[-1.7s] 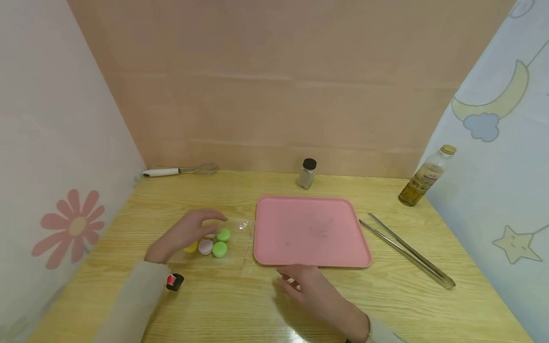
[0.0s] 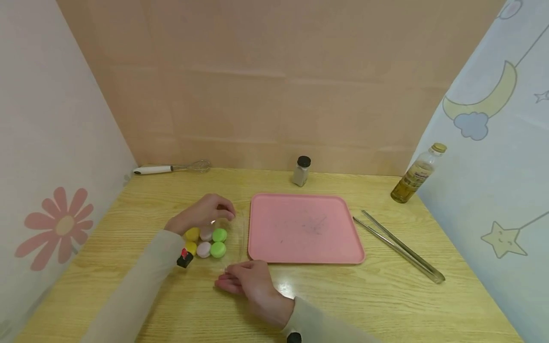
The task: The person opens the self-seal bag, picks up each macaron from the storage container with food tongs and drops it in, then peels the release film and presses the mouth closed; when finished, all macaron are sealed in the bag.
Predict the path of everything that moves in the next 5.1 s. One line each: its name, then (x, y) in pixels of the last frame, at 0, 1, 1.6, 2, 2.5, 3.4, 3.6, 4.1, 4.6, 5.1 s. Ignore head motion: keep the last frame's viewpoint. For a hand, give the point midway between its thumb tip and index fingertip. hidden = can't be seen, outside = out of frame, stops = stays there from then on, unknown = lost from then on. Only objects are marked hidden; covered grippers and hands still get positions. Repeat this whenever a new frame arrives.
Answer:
clear self-seal bag of macarons: (214, 244) (264, 250) (289, 267) (289, 266) (291, 268) (286, 276) stops
left hand: (236, 218) (234, 221) (257, 247) (261, 247) (267, 248) (274, 250) (274, 251) stops
right hand: (227, 273) (302, 245) (327, 250) (330, 249) (337, 240) (281, 244) (282, 242) (277, 242) (275, 245) (276, 247)

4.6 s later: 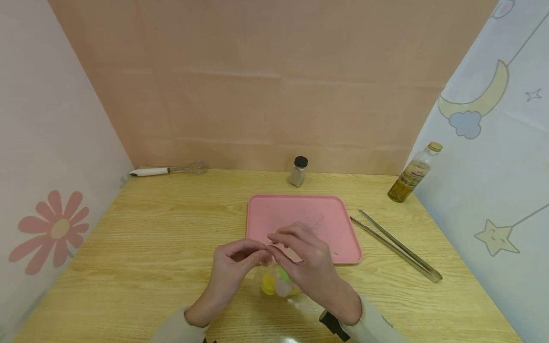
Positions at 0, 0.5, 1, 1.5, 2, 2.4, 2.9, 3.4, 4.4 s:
left hand: (271, 254) (271, 255) (273, 254) (275, 256) (275, 258) (275, 259) (275, 258) (276, 258) (278, 263)

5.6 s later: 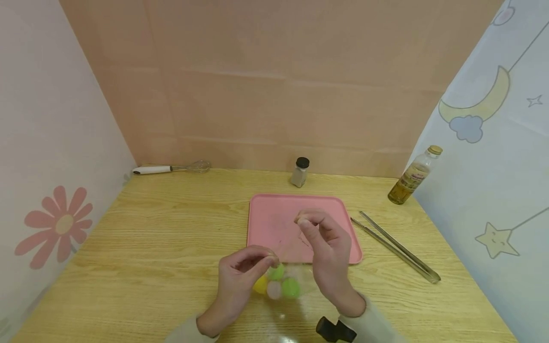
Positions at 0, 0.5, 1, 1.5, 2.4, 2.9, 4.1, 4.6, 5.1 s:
clear self-seal bag of macarons: (281, 278) (284, 277) (282, 274) (275, 269) (270, 260) (270, 260) (268, 259) (268, 252) (266, 252)
thin release film strip: (302, 242) (313, 234) (329, 218) (362, 204) (371, 256) (374, 266) stops
left hand: (277, 261) (275, 264) (266, 261) (253, 244) (245, 231) (245, 231) (246, 231) (237, 225) (238, 223)
right hand: (303, 225) (323, 208) (348, 190) (381, 174) (371, 237) (377, 245) (283, 222) (300, 220) (292, 220)

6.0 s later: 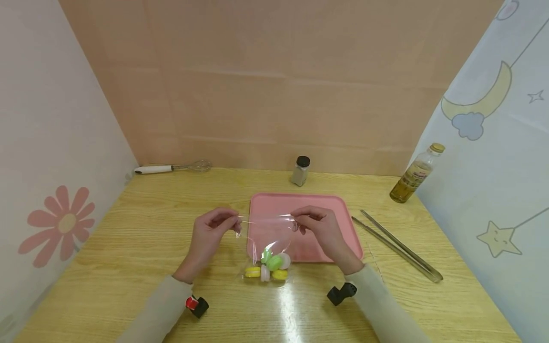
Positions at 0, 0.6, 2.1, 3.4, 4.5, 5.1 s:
clear self-seal bag of macarons: (267, 251) (267, 251) (266, 251) (268, 252) (239, 236) (214, 241)
left hand: (240, 219) (240, 220) (255, 217) (254, 230) (211, 217) (189, 216)
right hand: (298, 217) (300, 221) (285, 221) (289, 231) (271, 221) (242, 223)

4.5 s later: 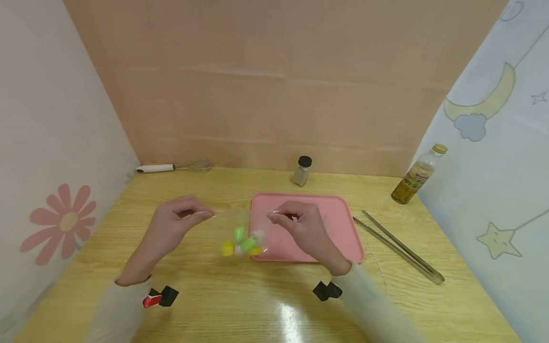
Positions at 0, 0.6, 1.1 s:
clear self-seal bag of macarons: (240, 235) (215, 241) (220, 233)
left hand: (213, 217) (190, 216) (201, 201)
right hand: (273, 221) (243, 223) (247, 209)

